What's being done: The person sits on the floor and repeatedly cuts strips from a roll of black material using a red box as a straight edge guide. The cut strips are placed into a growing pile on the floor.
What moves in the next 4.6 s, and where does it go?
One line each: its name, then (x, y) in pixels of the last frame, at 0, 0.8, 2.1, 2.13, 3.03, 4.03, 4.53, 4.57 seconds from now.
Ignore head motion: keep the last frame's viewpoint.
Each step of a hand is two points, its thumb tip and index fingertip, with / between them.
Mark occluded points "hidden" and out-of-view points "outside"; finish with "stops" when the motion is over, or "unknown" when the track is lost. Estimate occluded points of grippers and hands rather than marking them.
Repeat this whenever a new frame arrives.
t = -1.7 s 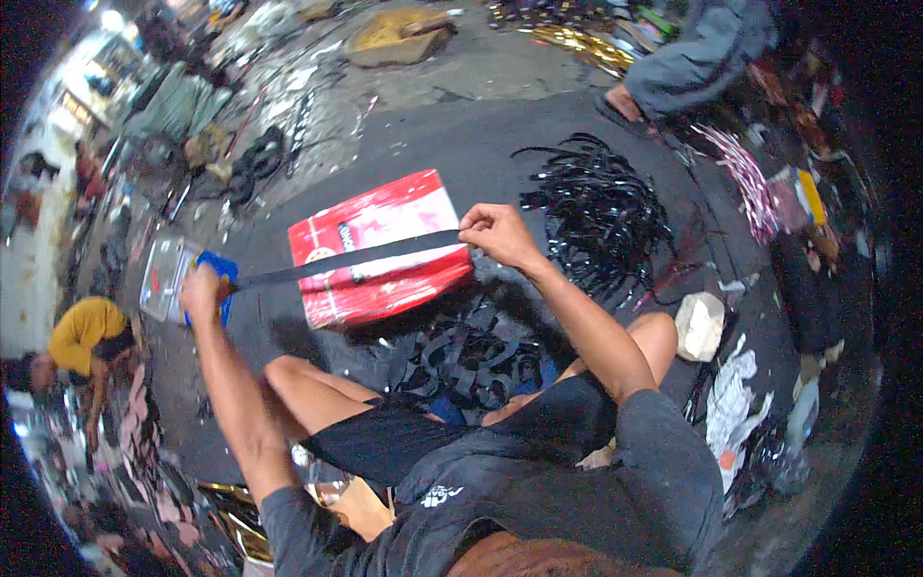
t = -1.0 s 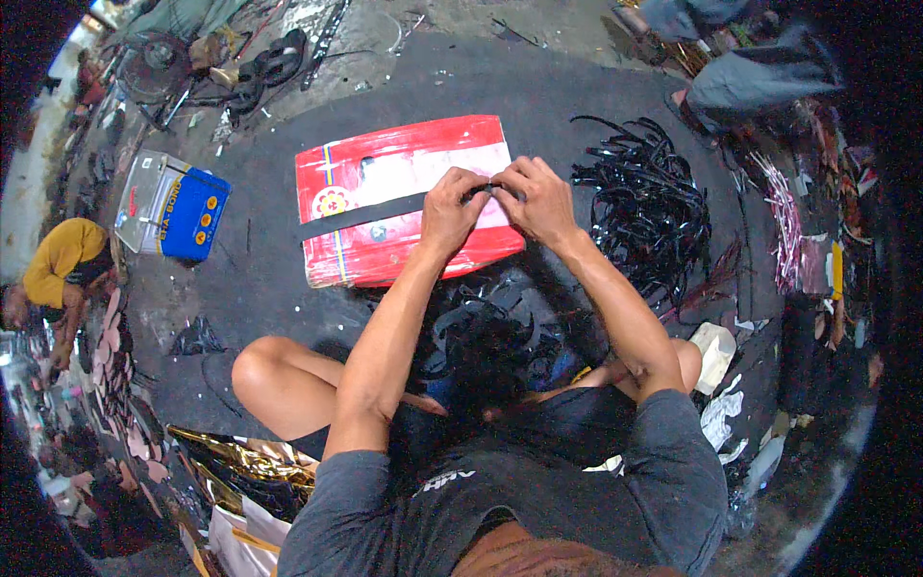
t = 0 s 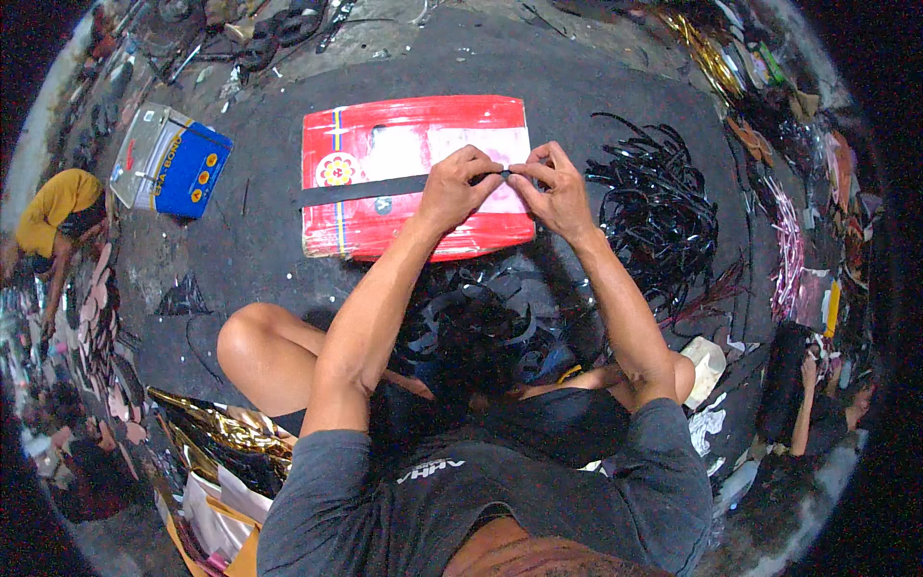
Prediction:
black strip: (392, 186) (403, 183) (415, 184) (416, 181) (453, 170) (549, 201) stops
left hand: (499, 179)/(497, 170) (513, 174)/(511, 170) (521, 182)/(524, 178) (522, 181)/(524, 177) (519, 176)/(521, 172) (520, 175)/(521, 171) (511, 188)/(525, 173) (510, 189)/(525, 173)
right hand: (516, 180)/(517, 171) (520, 159)/(532, 168) (539, 166)/(548, 170) (541, 166)/(550, 171) (535, 136)/(534, 148) (568, 189)/(574, 196) (575, 192)/(580, 197) (576, 192)/(580, 198)

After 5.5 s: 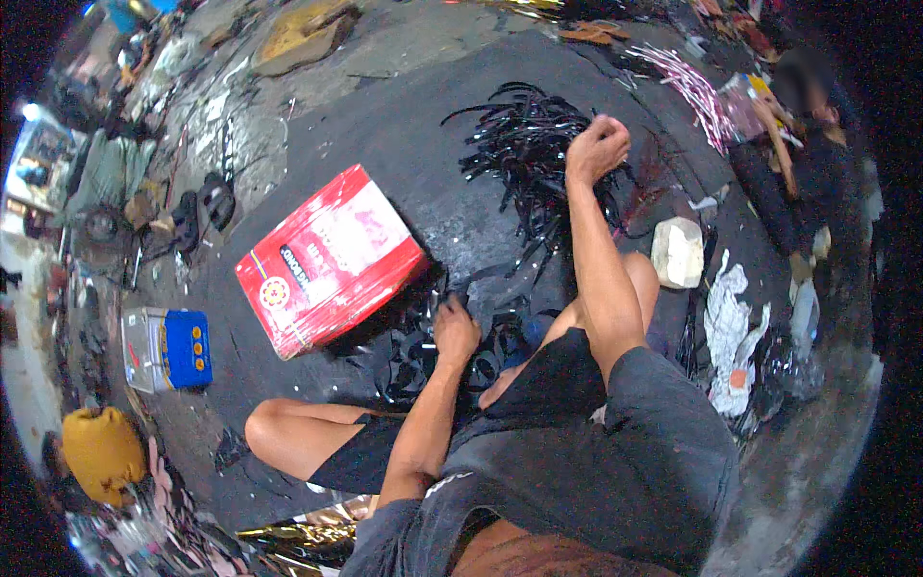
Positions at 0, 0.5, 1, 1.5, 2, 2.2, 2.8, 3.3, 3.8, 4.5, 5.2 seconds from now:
black strip: hidden (447, 314) (465, 283) (463, 231) (354, 252) (313, 264) (314, 271) (314, 274) (313, 274) (314, 273) (320, 270)
left hand: (471, 317)/(455, 303) (437, 310)/(436, 305) (468, 296)/(459, 284) (473, 344)/(443, 288) (292, 311)/(288, 297) (247, 308)/(250, 317) (358, 224)/(351, 207) (377, 223)/(371, 216) (380, 223)/(373, 219) (376, 221)/(373, 220) (384, 216)/(381, 214)
right hand: (594, 121)/(594, 127) (455, 323)/(450, 307) (489, 249)/(483, 258) (495, 221)/(486, 191) (431, 231)/(421, 213) (395, 232)/(389, 224) (377, 223)/(375, 201) (387, 217)/(384, 206) (391, 219)/(386, 209) (388, 215)/(388, 205) (386, 201)/(401, 202)

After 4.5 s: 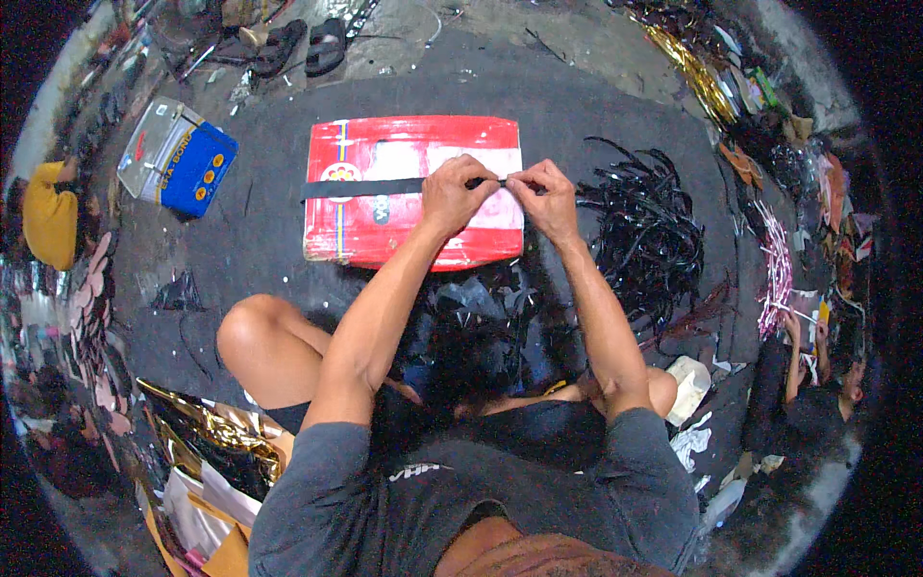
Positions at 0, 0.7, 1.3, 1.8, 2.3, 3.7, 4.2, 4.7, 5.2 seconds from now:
black strip: (397, 186) (403, 187) (415, 186) (414, 185) (440, 178) (546, 246) hidden hidden hidden
black strip: hidden hidden hidden hidden hidden hidden hidden (521, 314) (561, 320)
left hand: (495, 185)/(491, 181) (504, 185)/(503, 182) (510, 187)/(510, 184) (507, 190)/(510, 186) (511, 187)/(511, 185) (504, 205)/(523, 188) (491, 326)/(487, 320) (534, 302)/(528, 280) (481, 353)/(486, 318)
right hand: (509, 187)/(514, 178) (514, 173)/(523, 183) (528, 151)/(530, 166) (538, 185)/(544, 189) (549, 174)/(547, 182) (586, 230)/(592, 231) (622, 212)/(620, 211) (549, 299)/(549, 290) (697, 256)/(694, 255)

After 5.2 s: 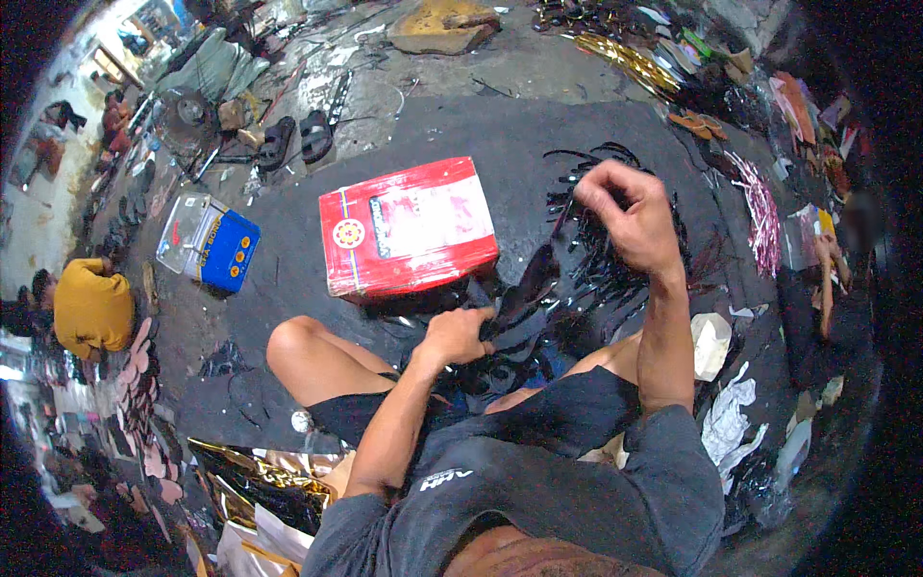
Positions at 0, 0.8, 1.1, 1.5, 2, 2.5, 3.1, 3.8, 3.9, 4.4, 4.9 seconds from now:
black strip: (531, 286) (565, 268) (580, 256) (563, 310) (461, 245) (387, 209) (378, 243) (390, 232) stops
left hand: (487, 346)/(486, 317) (511, 337)/(508, 318) (497, 356)/(494, 337) (555, 335)/(537, 255) (468, 260)/(461, 237) (281, 244)/(279, 252) (432, 231)/(432, 217) (463, 214)/(461, 208) stops
right hand: (591, 180)/(593, 183) (645, 192)/(656, 189) (678, 160)/(691, 160) (581, 277)/(570, 257) (526, 230)/(520, 218) (497, 187)/(497, 185) (451, 231)/(452, 216) (472, 214)/(471, 203) (473, 215)/(471, 203) (474, 217)/(472, 207) (472, 210)/(480, 198)

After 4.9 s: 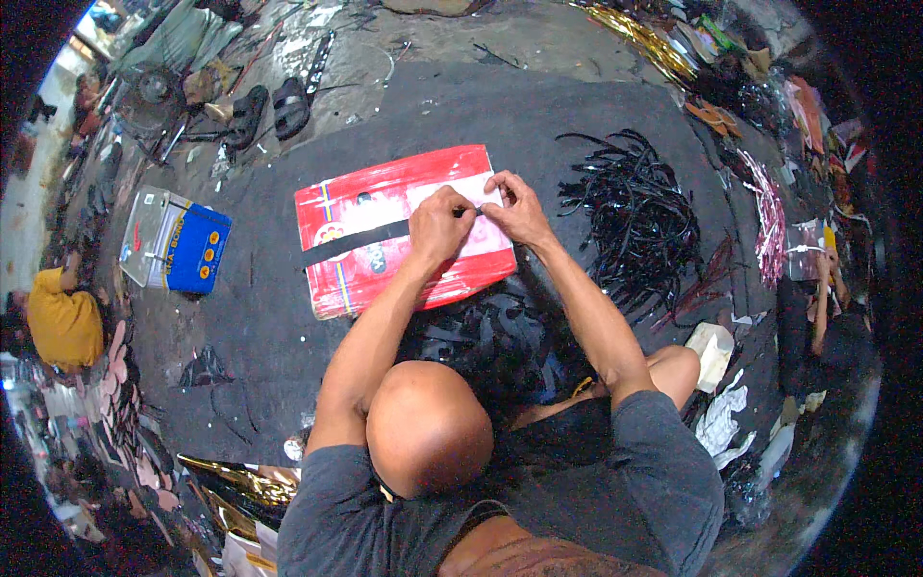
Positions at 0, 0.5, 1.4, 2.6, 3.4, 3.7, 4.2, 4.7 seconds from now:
black strip: (384, 232) (393, 235) (401, 229) (426, 223) (542, 232) (548, 230) (562, 225) (577, 227)
left hand: (473, 210)/(467, 208) (488, 209)/(485, 208) (493, 210)/(493, 207) (488, 212)/(487, 210) (498, 221)/(499, 216) (502, 220)/(506, 210) (501, 240)/(508, 204) (482, 363)/(481, 338)
right hand: (483, 206)/(493, 193) (495, 197)/(504, 207) (514, 188)/(519, 197) (512, 191)/(516, 202) (566, 221)/(574, 223) (580, 216)/(587, 221) (599, 211)/(602, 215) (583, 263)/(587, 260)

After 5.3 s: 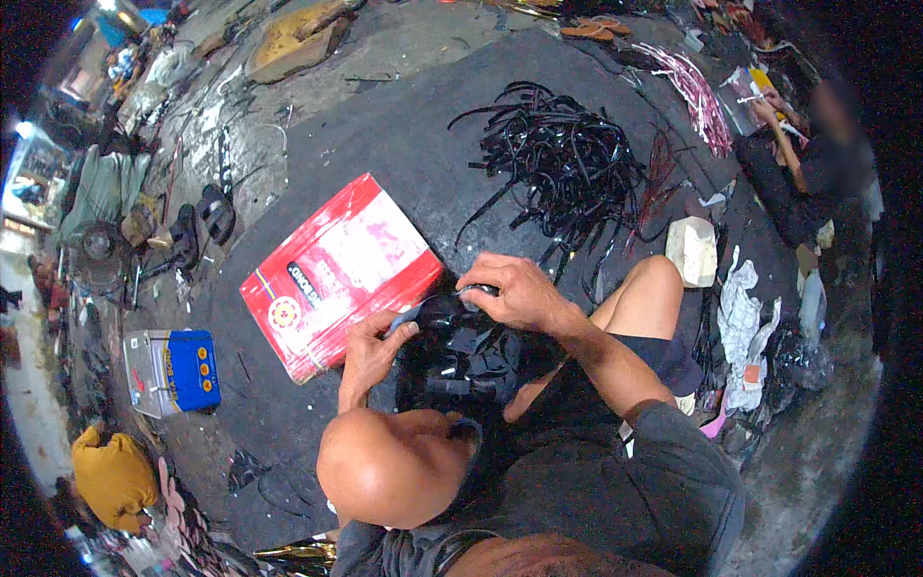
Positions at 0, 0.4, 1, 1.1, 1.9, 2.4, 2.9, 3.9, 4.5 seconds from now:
black strip: (433, 304) (439, 326) (532, 257) (585, 225) (357, 302) (349, 279) (329, 291) stops
left hand: (415, 329)/(412, 326) (430, 324)/(431, 312) (447, 389)/(446, 383) (447, 400)/(444, 392) (259, 335)/(256, 330) (271, 309)/(246, 308) (398, 239)/(393, 232) stops
right hand: (467, 297)/(467, 290) (450, 334)/(423, 292) (599, 138)/(591, 153) (673, 120)/(658, 126) (443, 284)/(442, 266) (393, 243)/(397, 232) (406, 234)/(403, 223) (413, 238)/(410, 227) (407, 223)/(409, 216)

